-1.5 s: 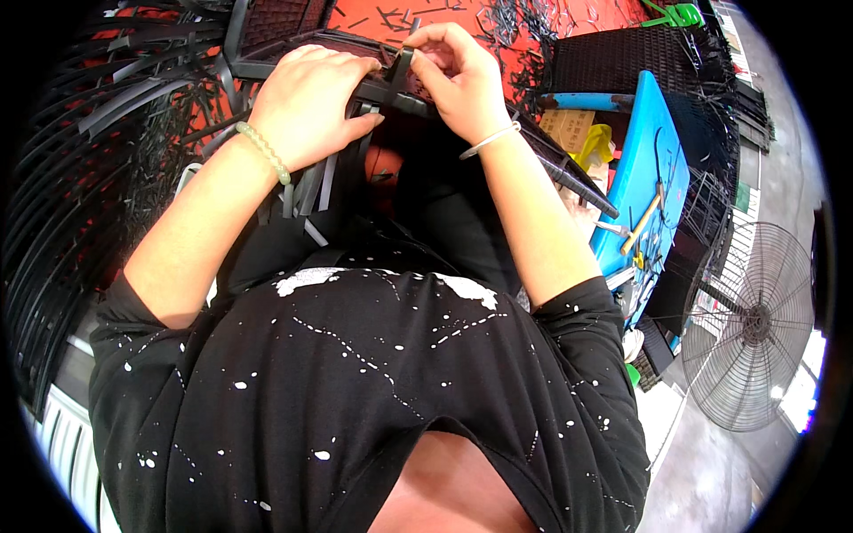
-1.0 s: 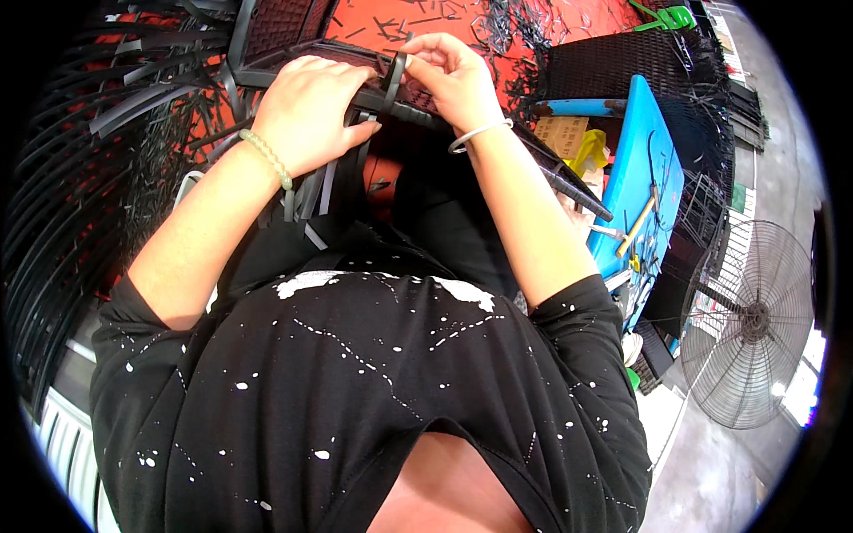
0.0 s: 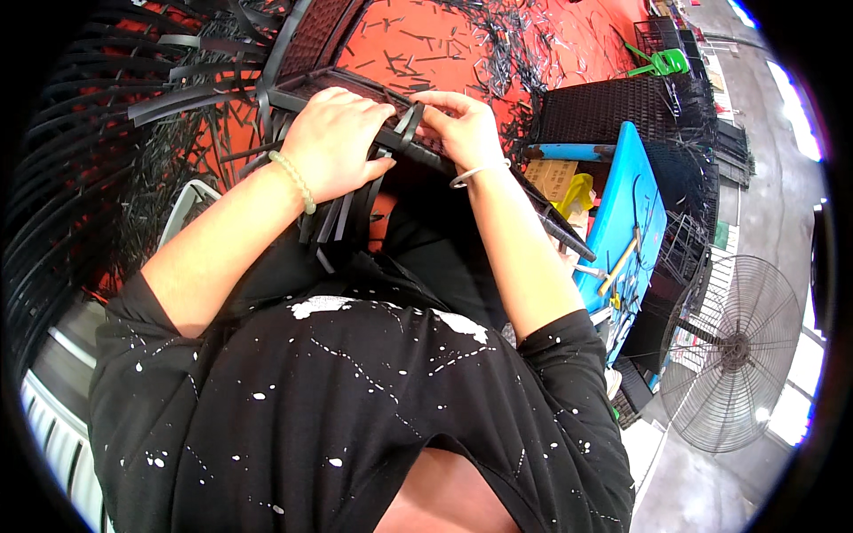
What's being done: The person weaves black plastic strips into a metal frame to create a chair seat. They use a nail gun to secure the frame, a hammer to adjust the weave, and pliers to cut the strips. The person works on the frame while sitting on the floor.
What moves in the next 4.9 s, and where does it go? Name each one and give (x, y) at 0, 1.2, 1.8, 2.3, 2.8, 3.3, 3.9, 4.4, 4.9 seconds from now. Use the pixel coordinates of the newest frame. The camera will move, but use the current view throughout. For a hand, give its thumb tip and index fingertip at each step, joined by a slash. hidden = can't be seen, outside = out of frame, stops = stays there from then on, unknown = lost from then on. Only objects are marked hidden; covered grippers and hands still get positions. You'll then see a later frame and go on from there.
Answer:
black woven chair frame: (373, 100) (384, 109) (391, 116) (392, 117) (397, 112) (411, 76) (432, 70) (404, 76) (390, 90)
black plastic strip: (412, 121) (394, 138) (393, 147) (391, 155) (402, 150) (411, 100) (388, 66) (358, 63) (323, 70)
left hand: (382, 158)/(387, 110) (377, 164)/(379, 153) (381, 160)/(385, 146) (400, 167)/(392, 166) (411, 160)/(402, 163) (441, 89)/(410, 82) (457, 62)/(423, 71) (440, 64)/(402, 66) (400, 61)/(371, 69)
right hand: (422, 108)/(414, 97) (404, 151)/(392, 132) (400, 157)/(405, 135) (403, 154)/(410, 132) (409, 163)/(412, 136) (420, 137)/(433, 119) (455, 122)/(471, 99) (544, 221)/(566, 206) (596, 331)/(590, 340)

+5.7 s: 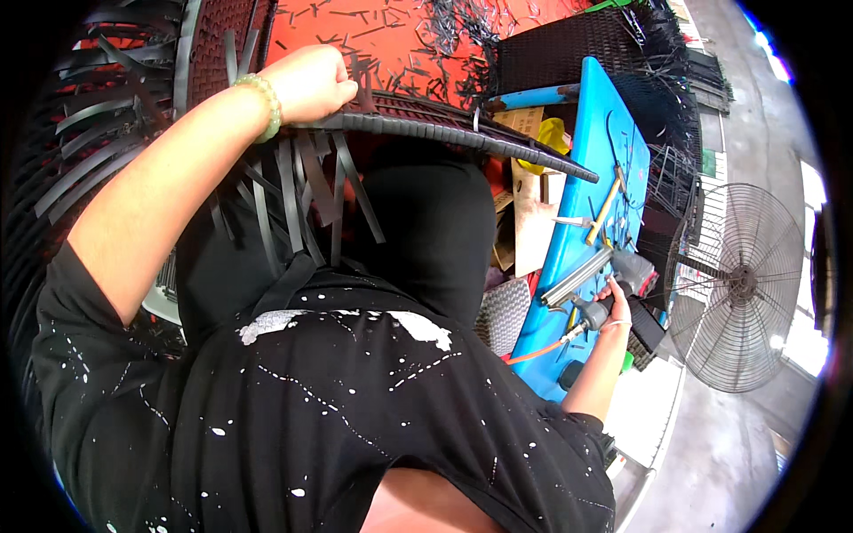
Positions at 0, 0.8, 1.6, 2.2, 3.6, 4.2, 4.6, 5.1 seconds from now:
black woven chair frame: (340, 113) (357, 112) (348, 118) (361, 115) (322, 109) (316, 101) (299, 107) (331, 118)
gray and red pneumatic nail gun: (606, 282) (462, 195) (453, 203) (430, 208) (582, 282) (593, 280) stops
black plastic strip: hidden hidden hidden hidden (283, 94) (282, 91) (297, 103) (326, 126)
left hand: (356, 89)/(313, 101) (377, 97)/(351, 105) (373, 102)/(346, 109) (361, 103)/(333, 116) (292, 57)/(272, 89) (296, 54)/(275, 86) (272, 41)/(276, 73) (333, 52)/(322, 107)
right hand: (612, 278)/(607, 277) (508, 254)/(499, 196) (491, 265)/(492, 197) (480, 253)/(477, 190) (601, 284)/(598, 300) (585, 208)/(597, 214) (595, 296)/(603, 297) (577, 314)/(589, 330)

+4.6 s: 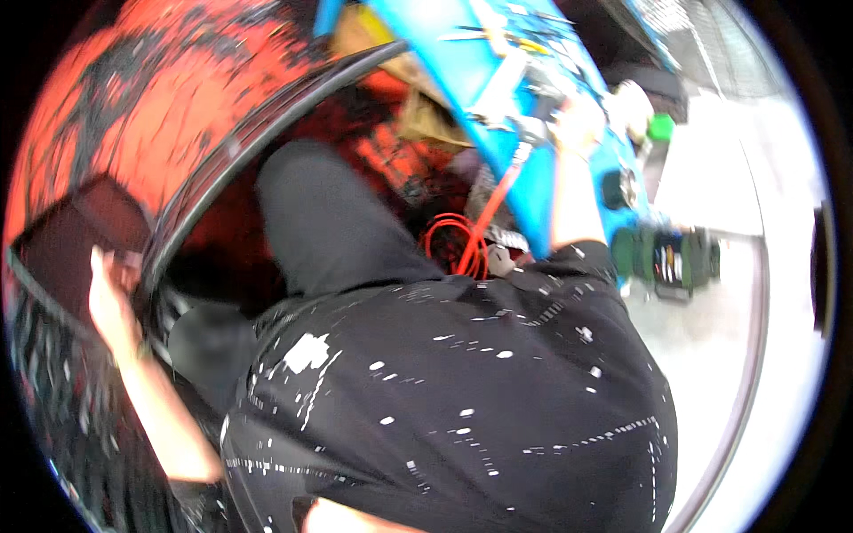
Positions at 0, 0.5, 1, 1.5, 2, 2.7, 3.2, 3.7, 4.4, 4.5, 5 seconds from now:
yellow-handled cutting pliers: (569, 138) (569, 138) (579, 139) (332, 85) (184, 230) (180, 233) (202, 127) (591, 134) hidden hidden hidden
left hand: (98, 257)/(122, 260) (103, 243)/(139, 260) (109, 241)/(140, 259) (108, 236)/(138, 255) (110, 235)/(143, 257) (114, 231)/(141, 250) (100, 249)/(100, 223) (168, 290)/(162, 294) (179, 291)/(175, 271) (182, 284)/(183, 265) (155, 229)/(192, 268)
right hand: (562, 101)/(571, 96) (565, 132)/(592, 136) (592, 128)/(606, 155) (386, 84)/(394, 42) (221, 220)/(193, 173) (213, 232)/(191, 184) (238, 138)/(255, 98) (581, 120)/(599, 137) (476, 85)/(491, 59) (352, 117)/(338, 77) (215, 229)/(209, 209)

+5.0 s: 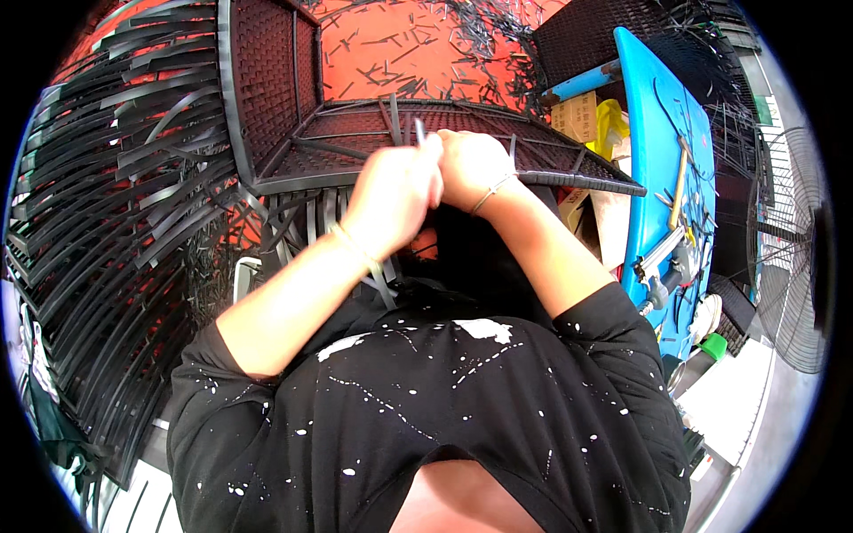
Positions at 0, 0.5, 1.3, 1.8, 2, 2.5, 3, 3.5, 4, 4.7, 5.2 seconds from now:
black woven chair frame: (360, 133) (360, 139) (354, 156) (348, 157) (350, 155) (351, 146) (344, 135) (357, 139) (354, 141) (354, 152) (350, 148)
black plastic strip: (421, 133) (461, 198) (377, 148) (406, 120) (425, 143) (432, 143) (363, 116) (415, 159) (397, 158) (381, 187) (383, 149)
left hand: (440, 142)/(432, 201) (478, 217)/(444, 267) (388, 81)/(401, 100) (355, 207)/(362, 186) (354, 214)/(356, 201) (369, 195)/(360, 181) (380, 138)/(398, 159) (415, 168)/(411, 221) (384, 132)/(419, 160) (362, 192)/(362, 186) (383, 189)/(354, 151)
right hand: (429, 179)/(432, 158) (443, 181)/(434, 162) (398, 150)/(388, 138) (393, 179)/(394, 171) (400, 181)/(402, 174) (403, 185)/(401, 176) (415, 183)/(418, 152) (428, 163)/(427, 157) (408, 184)/(423, 157) (401, 206)/(386, 191) (392, 135)/(380, 124)

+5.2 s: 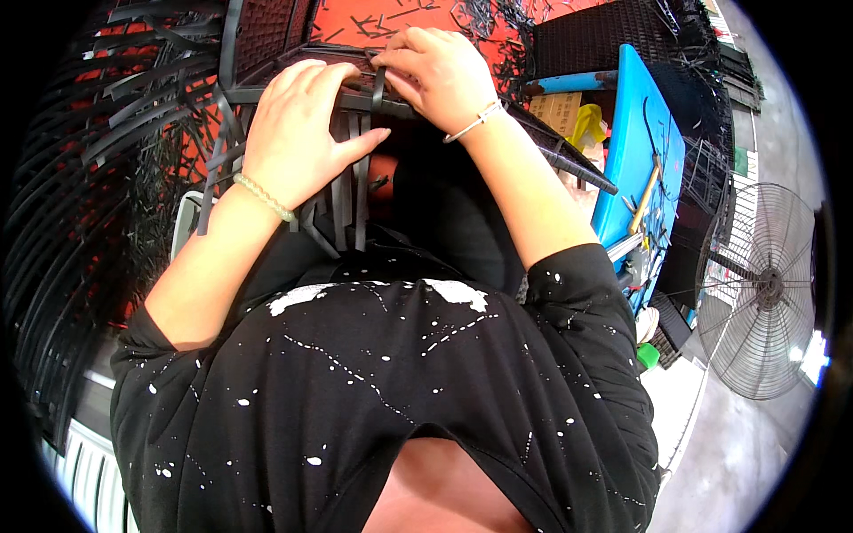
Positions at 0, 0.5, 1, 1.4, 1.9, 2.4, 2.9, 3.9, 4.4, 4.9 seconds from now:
black plastic strip: (378, 88) (391, 76) (386, 78) (384, 81) (380, 90) (372, 101) (371, 112) (370, 114) (370, 122) (373, 123)
left hand: (372, 125)/(352, 80) (369, 131)/(358, 72) (364, 133)/(357, 74) (356, 135)/(356, 73) (361, 135)/(357, 72) (358, 128)/(357, 113) (352, 131)/(360, 112) (361, 133)/(362, 117) (362, 134)/(363, 128) (368, 134)/(367, 129)
right hand: (391, 76)/(382, 62) (397, 60)/(397, 52) (390, 66)/(390, 59) (389, 69)/(388, 63) (377, 91)/(370, 89) (387, 125)/(370, 99) (375, 122)/(373, 94) (377, 118)/(381, 97) (373, 113)/(379, 94) (372, 111)/(375, 98)

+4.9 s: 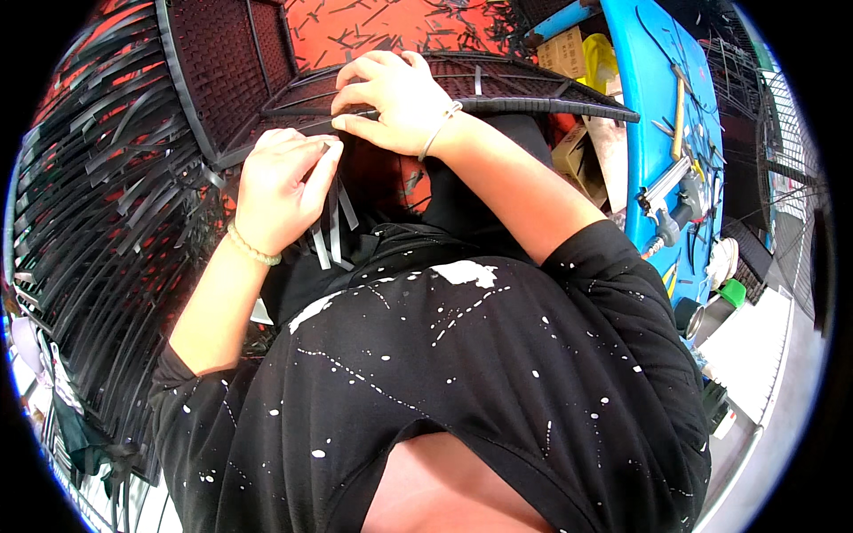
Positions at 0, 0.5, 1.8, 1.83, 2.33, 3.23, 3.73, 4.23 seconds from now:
black woven chair frame: (307, 100) (308, 93) (317, 99) (317, 98) (323, 94) (329, 99) stops
gray and red pneumatic nail gun: (677, 203) (677, 203) (677, 203) (677, 203) (677, 203) (675, 202) (697, 195) (432, 168)
black plastic strip: (335, 139) (323, 106) (335, 106) (334, 105) (323, 108) (327, 103) (341, 100) (348, 97)
left hand: (333, 151)/(333, 145) (323, 88)/(309, 101) (340, 87)/(327, 109) (340, 87)/(328, 109) (327, 88)/(322, 110) (331, 85)/(323, 107) (340, 83)/(334, 103) (339, 80)/(334, 98)
right hand: (341, 126)/(343, 112) (352, 129)/(350, 103) (373, 128)/(360, 105) (378, 129)/(364, 104) (665, 176)/(673, 167) (692, 203)/(670, 211) (704, 188)/(699, 186) (524, 185)/(510, 128)

